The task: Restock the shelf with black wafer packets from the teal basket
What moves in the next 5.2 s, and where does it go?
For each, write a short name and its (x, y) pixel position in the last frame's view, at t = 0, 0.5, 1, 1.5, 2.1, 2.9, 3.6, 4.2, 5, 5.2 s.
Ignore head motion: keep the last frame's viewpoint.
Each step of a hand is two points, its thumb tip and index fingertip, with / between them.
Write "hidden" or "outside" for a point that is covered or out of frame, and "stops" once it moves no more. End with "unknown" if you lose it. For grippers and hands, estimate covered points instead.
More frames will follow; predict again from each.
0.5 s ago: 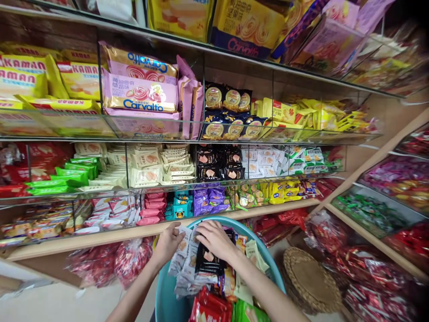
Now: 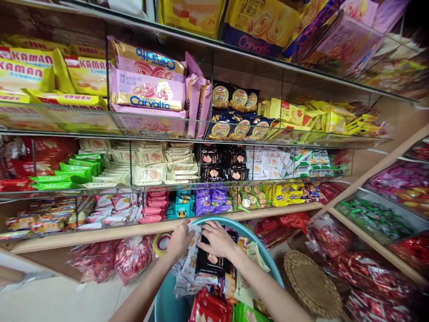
left hand: (195, 228)/(193, 222) (200, 230)/(197, 224) (192, 234)/(193, 226) (195, 236)/(195, 226) (197, 236)/(195, 225) (198, 242)/(195, 229) (194, 241)/(197, 236) (188, 238)/(181, 224) (183, 242)/(181, 228) (183, 242)/(181, 229)
right hand: (197, 244)/(201, 238) (199, 242)/(199, 236) (199, 239)/(198, 233) (199, 244)/(199, 236) (202, 244)/(201, 235) (202, 243)/(201, 230) (276, 173)/(270, 166) (275, 163)/(269, 155) (281, 166)/(281, 163) (288, 168)/(288, 166)

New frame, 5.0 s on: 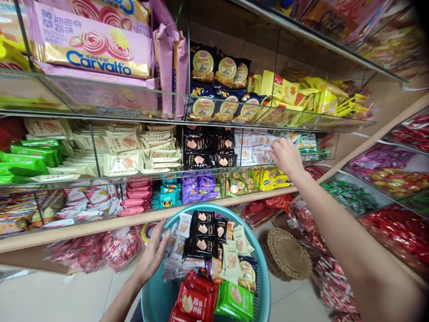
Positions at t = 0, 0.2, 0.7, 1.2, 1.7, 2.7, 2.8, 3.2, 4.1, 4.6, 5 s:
white wafer packet: (270, 155) (276, 155) (198, 243) (174, 271) (173, 249) (180, 250) stops
left hand: (168, 233)/(166, 219) (167, 234)/(167, 220) (167, 232)/(169, 219) (177, 266)/(177, 269) (175, 240)/(168, 237) (179, 241)/(178, 242) (179, 239)/(177, 239) (172, 248)/(168, 227) (178, 250)/(174, 233) (178, 248)/(170, 231) (175, 246)/(171, 230)
right hand: (269, 152)/(269, 148) (276, 153)/(275, 151) (196, 246)/(197, 243) (168, 277)/(170, 262) (213, 259)/(210, 251) (221, 264)/(216, 261) (223, 263)/(218, 260) (223, 263)/(219, 257) (230, 261)/(225, 257) (230, 231)/(231, 222) (221, 222)/(224, 213)

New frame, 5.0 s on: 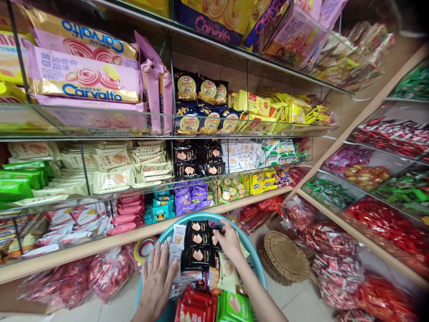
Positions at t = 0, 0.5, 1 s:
left hand: (171, 261)/(166, 244) (170, 251)/(166, 237) (165, 250)/(162, 238)
right hand: (217, 230)/(219, 221) (225, 223)/(225, 217) (217, 229)/(217, 224)

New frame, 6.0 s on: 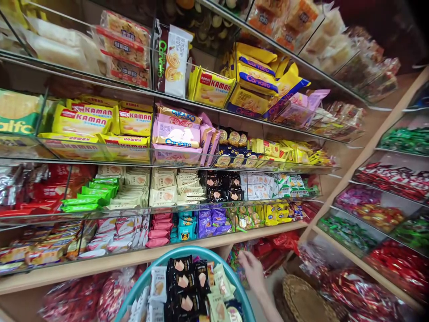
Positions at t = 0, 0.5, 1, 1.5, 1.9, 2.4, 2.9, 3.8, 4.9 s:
teal plastic basket of snacks: hidden hidden (185, 310) (184, 313) (183, 313) (184, 310) (184, 315) (185, 317) outside
black wafer packet: hidden hidden hidden hidden hidden (222, 180) (221, 185) (201, 215) (194, 235)
right hand: (240, 251)/(238, 254) (224, 183)/(222, 182) (217, 186)/(212, 179) (218, 187)/(213, 180) (217, 186)/(213, 179) (220, 184)/(217, 177) (227, 189)/(224, 178) (210, 220)/(200, 205) (204, 239)/(194, 226)

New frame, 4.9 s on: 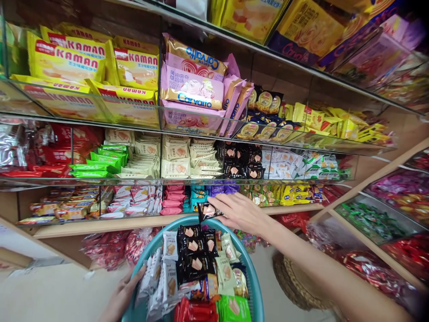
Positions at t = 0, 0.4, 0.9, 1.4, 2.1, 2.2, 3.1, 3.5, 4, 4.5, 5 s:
black wafer packet: (208, 211) (200, 224) (193, 227) (189, 232) (195, 227) (192, 228) (189, 231) stops
right hand: (219, 215)/(208, 202) (210, 231)/(200, 218) (200, 232)/(193, 218) (221, 239)/(212, 224) (201, 234)/(195, 219) (198, 235)/(191, 219) (189, 223)/(187, 230) (186, 225)/(187, 235) (194, 225)/(190, 217) (216, 261)/(204, 226) (214, 258)/(203, 223)

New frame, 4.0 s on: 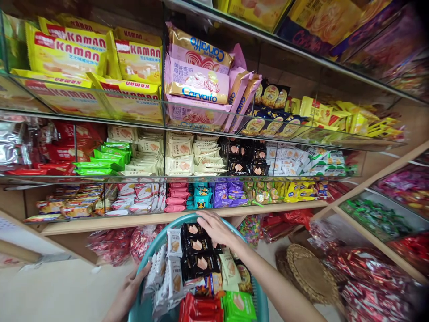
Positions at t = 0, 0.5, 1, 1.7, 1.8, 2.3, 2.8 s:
black wafer packet: (214, 243) (215, 241) (216, 239) (231, 235) (229, 236) (225, 236) (223, 241)
right hand: (198, 222)/(194, 214) (221, 257)/(208, 223) (218, 254)/(207, 219) (232, 249)/(222, 216) (230, 251)/(220, 216) (226, 250)/(218, 216) (224, 255)/(214, 221)

